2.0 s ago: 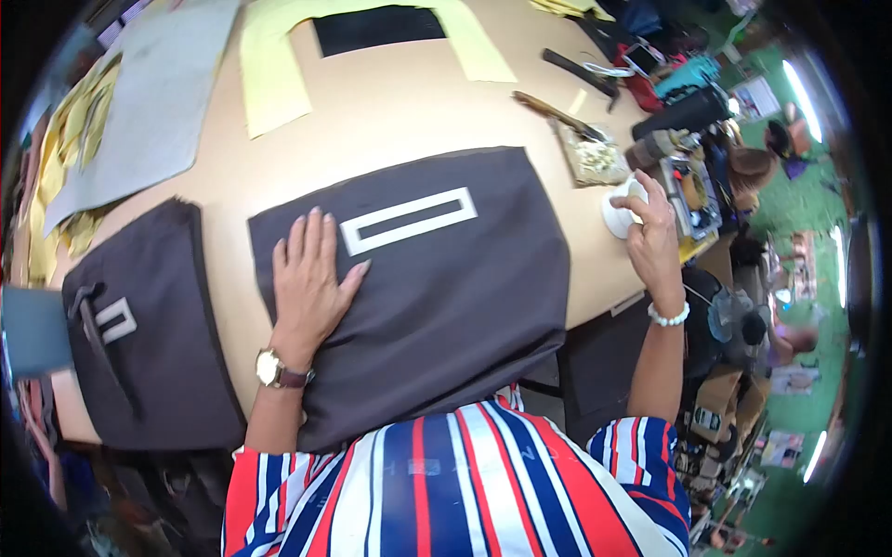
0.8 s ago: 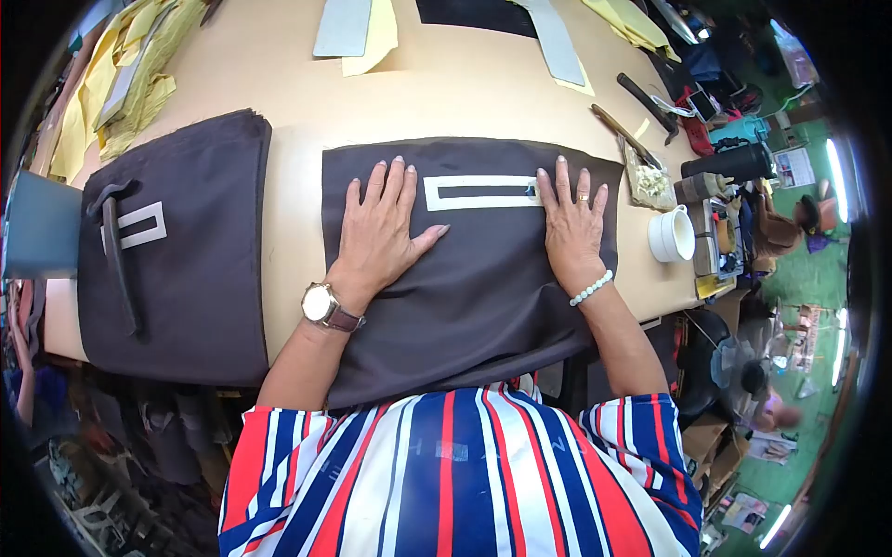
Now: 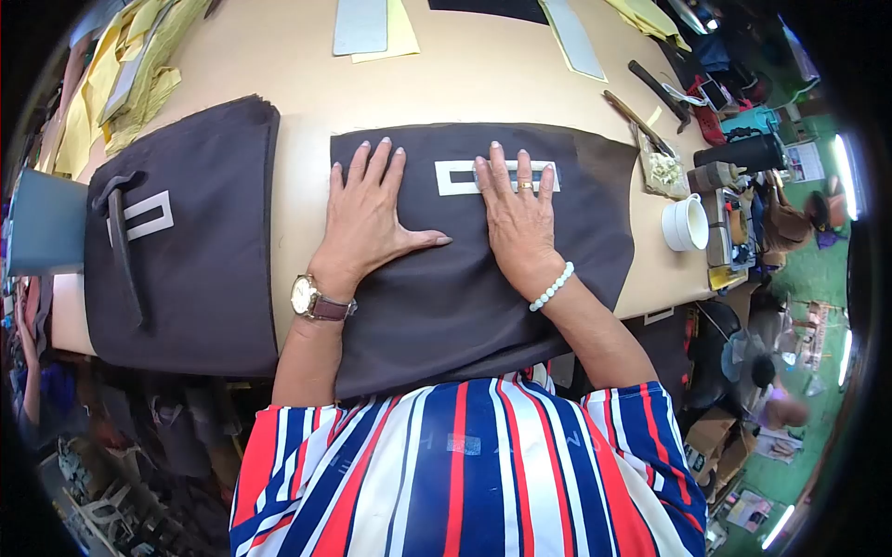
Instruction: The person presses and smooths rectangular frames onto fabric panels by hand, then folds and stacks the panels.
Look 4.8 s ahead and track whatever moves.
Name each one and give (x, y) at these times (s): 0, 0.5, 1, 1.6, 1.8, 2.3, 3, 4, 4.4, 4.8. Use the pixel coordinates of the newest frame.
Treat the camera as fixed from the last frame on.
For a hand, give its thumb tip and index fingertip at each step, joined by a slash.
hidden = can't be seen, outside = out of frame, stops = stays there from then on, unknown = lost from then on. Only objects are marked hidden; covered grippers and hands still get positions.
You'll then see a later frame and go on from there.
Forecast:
dark brown fabric panel with rectangular frame: (471, 253) (471, 253) (471, 253) (471, 253) (471, 253) (476, 252) (454, 183) (471, 211) (478, 258) (478, 255)
left hand: (439, 238)/(396, 152) (438, 244)/(394, 152) (439, 244)/(393, 154) (436, 242)/(385, 156) (407, 252)/(340, 193) (345, 278)/(331, 286) (334, 19)/(321, 16) (368, 315)/(359, 243) (390, 308)/(382, 264) (387, 261)/(383, 225)
right hand: (495, 205)/(483, 159) (478, 193)/(437, 160) (488, 186)/(432, 180) (558, 225)/(527, 202) (609, 252)/(647, 221) (627, 263)/(640, 248) (631, 71)/(635, 65) (638, 253)/(659, 217) (651, 246)/(672, 229) (574, 134)/(591, 109)

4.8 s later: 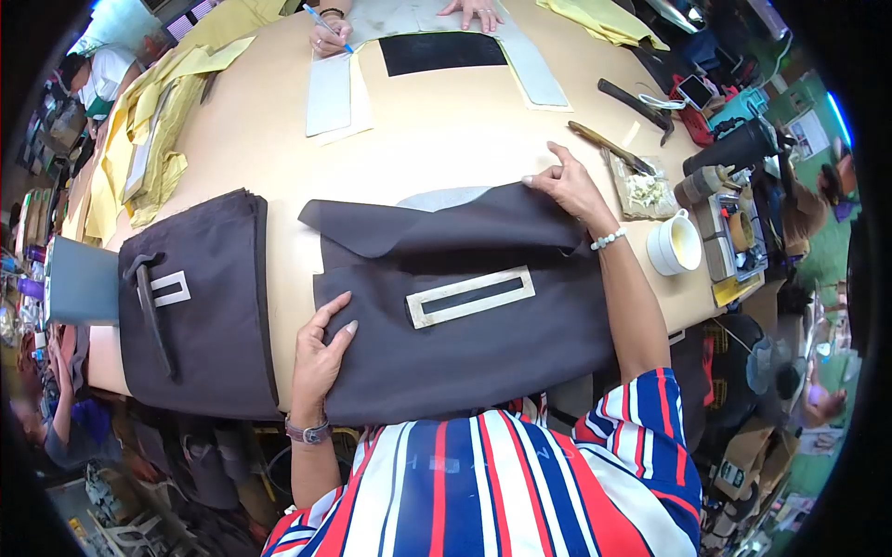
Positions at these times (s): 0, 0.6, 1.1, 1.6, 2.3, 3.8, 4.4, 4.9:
dark brown fabric panel with rectangular frame: (467, 306) (458, 281) (467, 294) (469, 263) (466, 250) (461, 248) (476, 263) (476, 255)
left hand: (355, 326)/(352, 296) (352, 325)/(347, 292) (342, 255)/(345, 229) (340, 221)/(342, 203) (332, 185)/(333, 173) (374, 325)/(358, 285) (370, 317)/(358, 278) (374, 210)/(359, 207)
right hand: (531, 178)/(551, 147) (570, 134)/(584, 102) (504, 239)/(490, 186) (569, 169)/(586, 128) (561, 141)/(591, 114) (435, 232)/(459, 177) (627, 254)/(649, 218) (589, 227)/(645, 185)

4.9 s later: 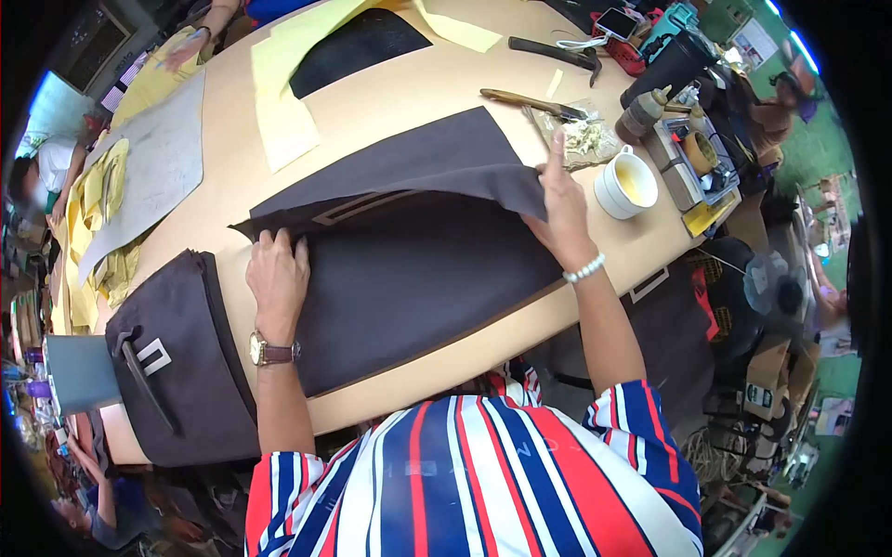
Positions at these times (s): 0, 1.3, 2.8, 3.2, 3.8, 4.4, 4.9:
dark brown fabric panel with rectangular frame: (415, 251) (404, 242) (652, 367) (644, 350) (632, 340) (637, 350) (644, 366)
left hand: (300, 237)/(287, 238) (281, 223)/(225, 220) (617, 388)/(629, 383) (600, 350)/(610, 343) (594, 346)/(595, 331) (562, 306)/(566, 278) (208, 354)/(202, 351)
right hand: (518, 192)/(565, 131) (494, 129)/(542, 101) (722, 356)/(737, 338) (701, 296)/(715, 282) (693, 291)/(714, 282) (701, 221)/(745, 231) (406, 216)/(405, 166)

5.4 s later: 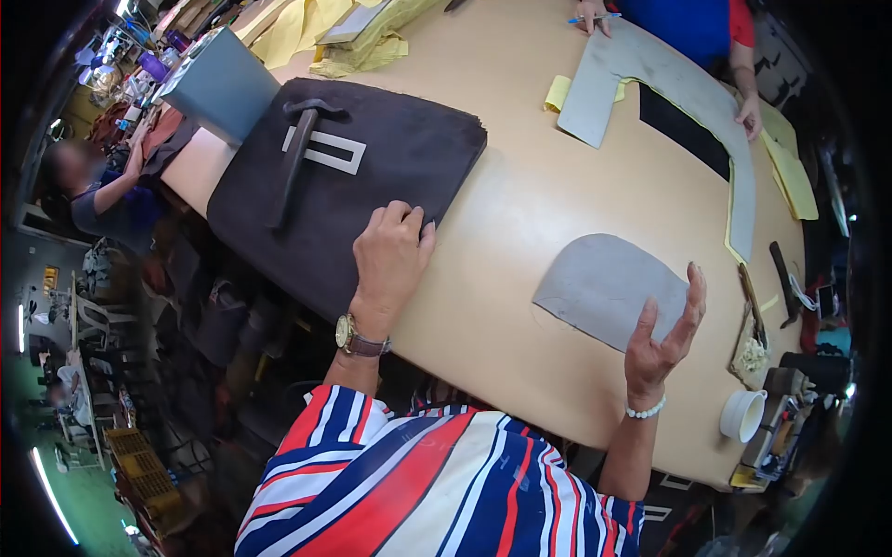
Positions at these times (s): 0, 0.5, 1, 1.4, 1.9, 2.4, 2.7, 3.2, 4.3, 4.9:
dark brown fabric panel with rectangular frame: (341, 188) (337, 192) (333, 193) (349, 199) (418, 238) (523, 292) (564, 309) (576, 322) (552, 344) (558, 342)
left hand: (430, 226)/(421, 214) (400, 207)/(398, 199) (394, 216)/(395, 207) (304, 156)/(288, 135) (287, 158)/(272, 137) (436, 126)/(413, 96) (553, 189)/(523, 168) (555, 178)/(562, 150) (559, 277)/(576, 242) (563, 311)/(579, 253)
right hand: (658, 301)/(695, 272) (420, 195)/(468, 134) (397, 189)/(478, 139) (411, 187)/(466, 137) (556, 237)/(617, 207) (691, 313)/(726, 281) (693, 346)/(729, 340) (728, 350)/(760, 349) (699, 348)/(751, 355) (732, 416)/(750, 419)

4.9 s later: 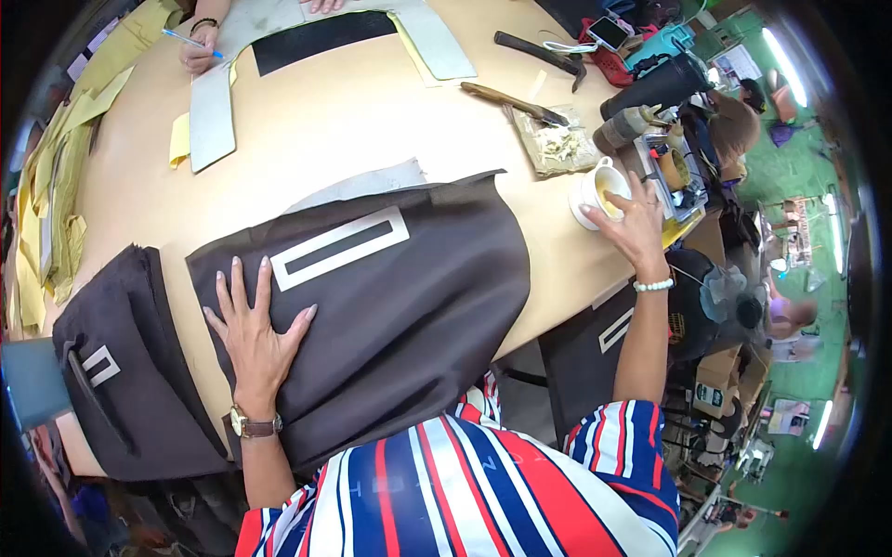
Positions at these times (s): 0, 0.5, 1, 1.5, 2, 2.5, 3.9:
right hand: (585, 214)/(613, 194) (642, 211)/(632, 194) (464, 262)/(411, 230) (410, 252)/(403, 209) (419, 244)/(397, 201) (394, 257)/(366, 216) (385, 272)/(384, 238)

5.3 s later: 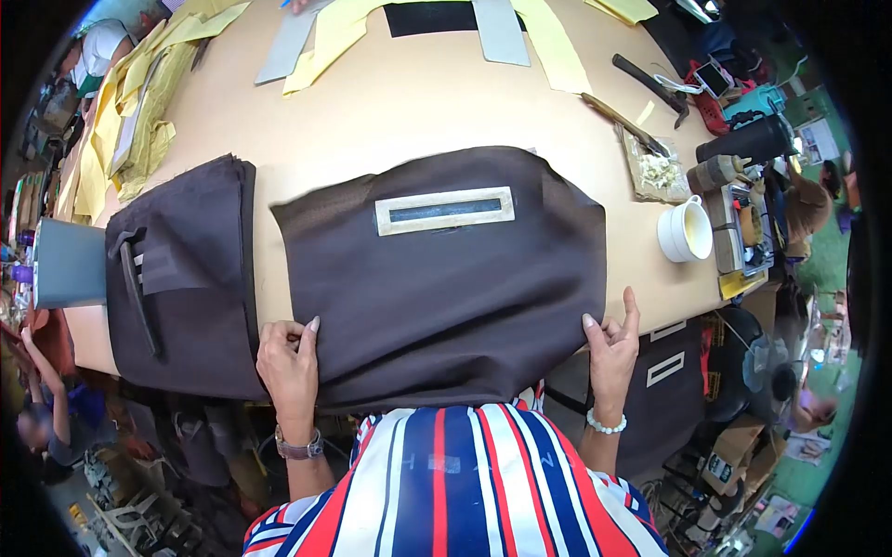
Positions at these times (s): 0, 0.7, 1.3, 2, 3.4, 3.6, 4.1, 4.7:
dark brown fabric panel with rectangular frame: (446, 278) (451, 272) (406, 122) (447, 130) (457, 190) (457, 186) (455, 187) (448, 187)
left hand: (311, 324)/(297, 335) (270, 297)/(279, 314) outside (276, 236)/(274, 198) (334, 118)/(335, 106) (334, 112)/(332, 102) (335, 109)/(333, 102) (489, 171)/(496, 131)
right hand: (591, 318)/(626, 288) (619, 288)/(644, 262) outside (633, 174)/(651, 139) (576, 93)/(609, 75) (574, 93)/(603, 70) (573, 92)/(603, 67) (570, 89)/(591, 62)

